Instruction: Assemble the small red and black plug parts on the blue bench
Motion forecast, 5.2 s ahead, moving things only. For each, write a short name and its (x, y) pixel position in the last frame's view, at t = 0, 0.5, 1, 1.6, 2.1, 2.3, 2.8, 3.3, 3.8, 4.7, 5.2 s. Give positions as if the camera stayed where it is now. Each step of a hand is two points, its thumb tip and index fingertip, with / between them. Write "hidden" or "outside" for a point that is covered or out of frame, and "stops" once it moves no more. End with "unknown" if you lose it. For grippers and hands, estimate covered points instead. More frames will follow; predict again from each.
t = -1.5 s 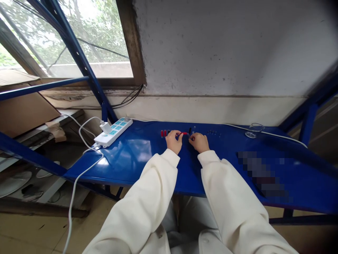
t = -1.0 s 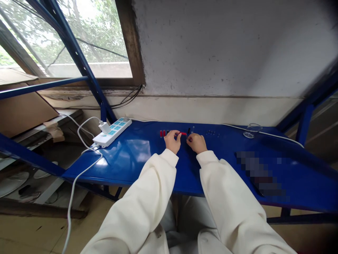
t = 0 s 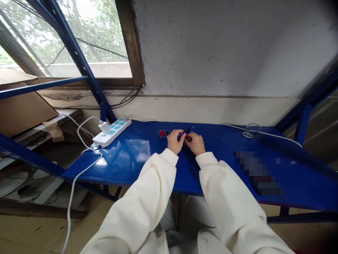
red plug part: (185, 135) (185, 137) (180, 131) (172, 134) hidden hidden hidden hidden (171, 132) stops
black plug part: (189, 130) (189, 130) (189, 130) (189, 130) (189, 130) (189, 130) (189, 130) (189, 130) (189, 130) (188, 130) (185, 135)
left hand: (184, 135)/(184, 133) (185, 137)/(185, 137) (180, 129)/(178, 130) (174, 127)/(172, 131) (171, 127)/(172, 131) (170, 127)/(172, 130) (170, 128)/(172, 131) (172, 129)/(173, 130) (186, 142)/(188, 142) (182, 136)/(186, 127) (182, 136)/(183, 133)
right hand: (185, 138)/(186, 139) (187, 139)/(187, 141) (184, 139)/(184, 139) (184, 139)/(184, 140) (184, 139)/(183, 140) (184, 140)/(183, 140) (185, 139)/(185, 142) (191, 138)/(190, 140) (194, 136)/(195, 134) (187, 132)/(188, 133) (185, 137)/(186, 138)

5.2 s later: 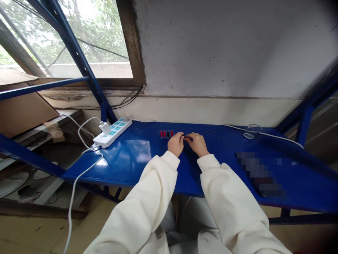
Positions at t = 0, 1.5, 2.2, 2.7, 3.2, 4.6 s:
black plug part: (185, 136) (187, 135) (187, 136) (186, 133) (176, 134) (176, 134)
left hand: (183, 137)/(184, 134) (185, 139)/(187, 131) (188, 138)/(188, 136) (173, 131)/(175, 129) (167, 132)/(170, 132) (181, 138)/(182, 144)
right hand: (185, 138)/(186, 139) (188, 138)/(188, 137) (187, 139)/(187, 135) (184, 137)/(186, 138) (175, 137)/(177, 137) (187, 140)/(187, 143)

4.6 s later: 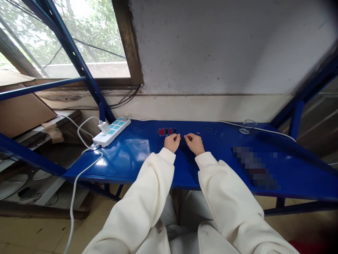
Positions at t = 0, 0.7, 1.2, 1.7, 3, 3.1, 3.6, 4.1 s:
black plug part: (175, 131) (175, 131) (175, 131) (175, 131) (177, 129) (179, 130) (180, 133) (182, 134)
left hand: (180, 135)/(180, 141) (179, 134)/(180, 140) (179, 134)/(180, 140) (176, 134)/(177, 140) (172, 129)/(173, 133) (177, 130)/(174, 127) (180, 134)/(180, 132) (183, 136)/(181, 133)
right hand: (186, 136)/(185, 140) (185, 137)/(185, 140) (185, 137)/(185, 140) (185, 137)/(185, 140) (176, 132)/(178, 132) (178, 132)/(179, 133) (185, 134)/(183, 131) (188, 131)/(187, 139)

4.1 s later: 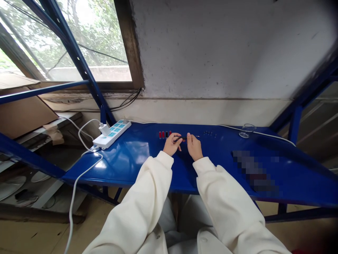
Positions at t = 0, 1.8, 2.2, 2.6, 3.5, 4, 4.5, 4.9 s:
left hand: (183, 139)/(181, 137) (178, 134)/(177, 137) (179, 135)/(179, 136) (177, 135)/(178, 140) (177, 134)/(177, 138) (178, 136)/(178, 141) (173, 133)/(174, 141) (170, 132)/(173, 136)

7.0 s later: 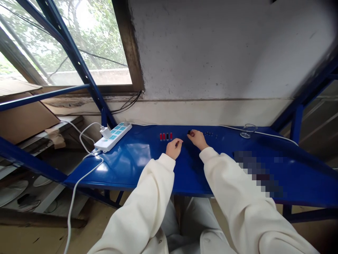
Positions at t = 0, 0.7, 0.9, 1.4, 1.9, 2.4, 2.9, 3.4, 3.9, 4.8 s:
left hand: (181, 141)/(183, 143) (182, 144)/(185, 145) (183, 144)/(185, 145) (182, 144)/(185, 145) (171, 137)/(174, 140) (172, 137)/(175, 140) (173, 138)/(176, 140) stops
right hand: (189, 135)/(190, 136) (187, 135)/(188, 135) (188, 135)/(188, 135) (190, 136)/(189, 134) (191, 138)/(192, 137) (197, 135)/(195, 130) (197, 135)/(194, 136) (196, 135)/(194, 135) (192, 134)/(192, 133) (191, 136)/(191, 135)

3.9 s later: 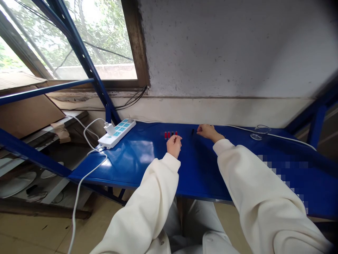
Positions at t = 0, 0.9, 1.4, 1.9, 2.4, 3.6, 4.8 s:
red plug part: (176, 133) (176, 133) (176, 133) (176, 133) (177, 135) (188, 136) (182, 137)
left hand: (180, 137)/(182, 140) (180, 138)/(183, 140) (179, 137)/(181, 139) (169, 133)/(172, 136) (169, 133)/(173, 136) (184, 135)/(183, 135) (178, 132)/(178, 136)
right hand: (198, 133)/(198, 132) (197, 136)/(196, 134) (197, 137)/(198, 133) (184, 141)/(184, 138) (176, 140)/(178, 138) (194, 135)/(192, 133) (201, 132)/(197, 141)

